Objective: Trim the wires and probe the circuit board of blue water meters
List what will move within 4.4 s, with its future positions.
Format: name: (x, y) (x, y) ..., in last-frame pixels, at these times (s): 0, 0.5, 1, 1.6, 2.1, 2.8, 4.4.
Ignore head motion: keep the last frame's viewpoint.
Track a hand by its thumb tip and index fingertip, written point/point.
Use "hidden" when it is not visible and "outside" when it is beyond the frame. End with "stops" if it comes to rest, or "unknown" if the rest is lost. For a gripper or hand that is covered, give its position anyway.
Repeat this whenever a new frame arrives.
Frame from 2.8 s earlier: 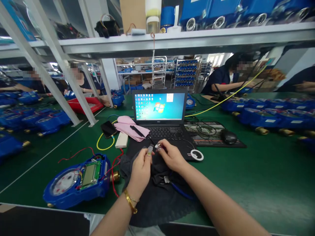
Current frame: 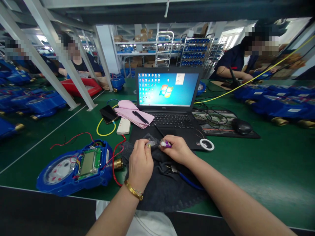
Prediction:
gray probe with red cable: (152, 144) (155, 147) (155, 147) (153, 145) (148, 141) (152, 142) (102, 115)
left hand: (147, 145)/(151, 146) (150, 148)/(153, 149) (151, 148)/(154, 150) (149, 146)/(152, 150) (143, 144)/(147, 145) (148, 144)/(152, 146) (72, 190)/(87, 194)
right hand: (162, 147)/(164, 149) (161, 147)/(161, 146) (159, 148)/(164, 151) (158, 144)/(162, 148) (159, 147)/(157, 141) (162, 142)/(163, 149) (80, 132)/(91, 125)

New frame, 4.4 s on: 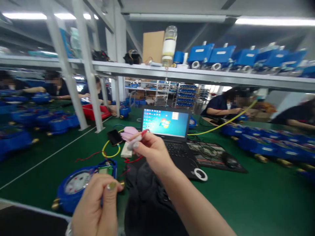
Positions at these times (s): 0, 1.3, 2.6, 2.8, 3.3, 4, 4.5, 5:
blue water meter with open circuit board: (89, 184) (95, 188) (96, 196) (96, 195) (96, 195) (95, 195) (97, 192) (98, 191)
gray probe with red cable: (136, 140) (117, 165) (98, 198) (97, 198) (97, 198) (98, 197) (103, 192) (101, 193)
left hand: (110, 185)/(114, 193) (90, 195)/(78, 173) (100, 211)/(84, 188) (100, 210)/(84, 187) (97, 208)/(83, 187) (97, 206)/(82, 187) (99, 208)/(84, 186) (99, 205)/(85, 184)
right hand: (128, 147)/(128, 144) (112, 169)/(112, 164) (96, 202)/(89, 202) (96, 202)/(88, 203) (95, 203)/(87, 202) (96, 201)/(90, 200) (99, 197)/(96, 195) (99, 195)/(94, 194)

